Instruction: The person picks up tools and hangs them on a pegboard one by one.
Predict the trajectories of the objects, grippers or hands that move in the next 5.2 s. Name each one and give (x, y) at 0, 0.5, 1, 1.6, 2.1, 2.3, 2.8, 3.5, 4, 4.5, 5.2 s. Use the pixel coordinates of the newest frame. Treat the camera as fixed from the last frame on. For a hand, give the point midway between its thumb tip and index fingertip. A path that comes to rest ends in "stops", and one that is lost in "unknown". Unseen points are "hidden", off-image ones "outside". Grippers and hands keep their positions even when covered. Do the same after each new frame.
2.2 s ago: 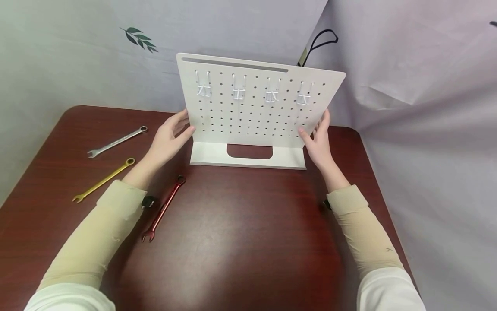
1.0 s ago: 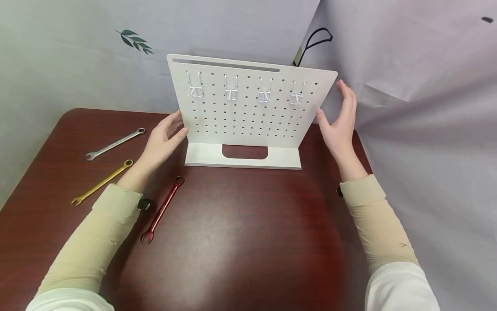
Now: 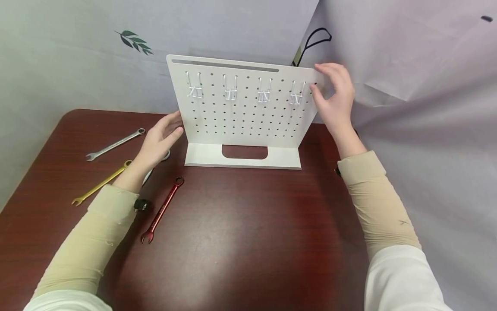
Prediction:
silver wrench: (116, 144) (116, 144) (116, 144) (116, 144) (122, 142) (121, 142) (121, 141) (122, 141) (121, 139) (134, 132) (151, 126)
left hand: (174, 118) (162, 124) (143, 131) (120, 134) (115, 141) (113, 142) (111, 141) (112, 143) (111, 141) (124, 133) (144, 127)

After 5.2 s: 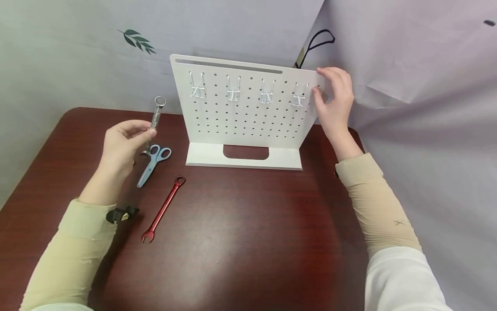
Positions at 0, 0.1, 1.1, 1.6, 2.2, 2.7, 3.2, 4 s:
silver wrench: (153, 126) (156, 126) (187, 128) (194, 124) (195, 117) (199, 113) stops
left hand: (147, 127) (150, 127) (182, 127) (188, 122) (190, 115) (192, 114) (179, 116) (133, 139)

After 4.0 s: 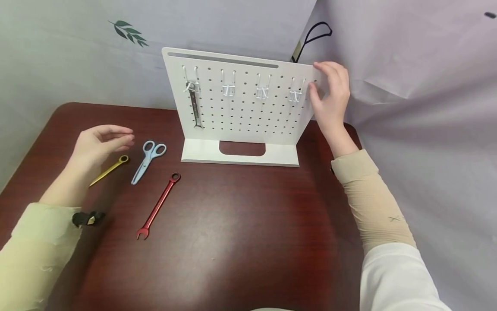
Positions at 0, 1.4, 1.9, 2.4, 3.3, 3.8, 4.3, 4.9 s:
gold wrench: (97, 180) (99, 178) (96, 177) (96, 178) (106, 172) (129, 158) (141, 150) (172, 143)
left hand: (125, 135) (106, 168) (102, 170) (102, 170) (112, 166) (125, 157) (141, 144) (170, 131)

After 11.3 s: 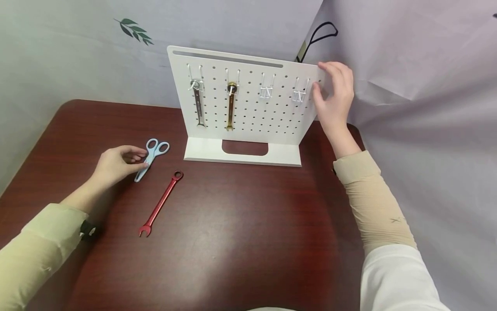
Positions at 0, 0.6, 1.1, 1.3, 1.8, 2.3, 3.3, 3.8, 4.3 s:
light blue scissors: (151, 156) (152, 154) (152, 155) (152, 155) (150, 152) (152, 153) (193, 149) (219, 140) (245, 132)
left hand: (140, 160) (140, 159) (140, 159) (140, 160) (137, 159) (138, 158) (183, 152) (211, 144) (237, 134)

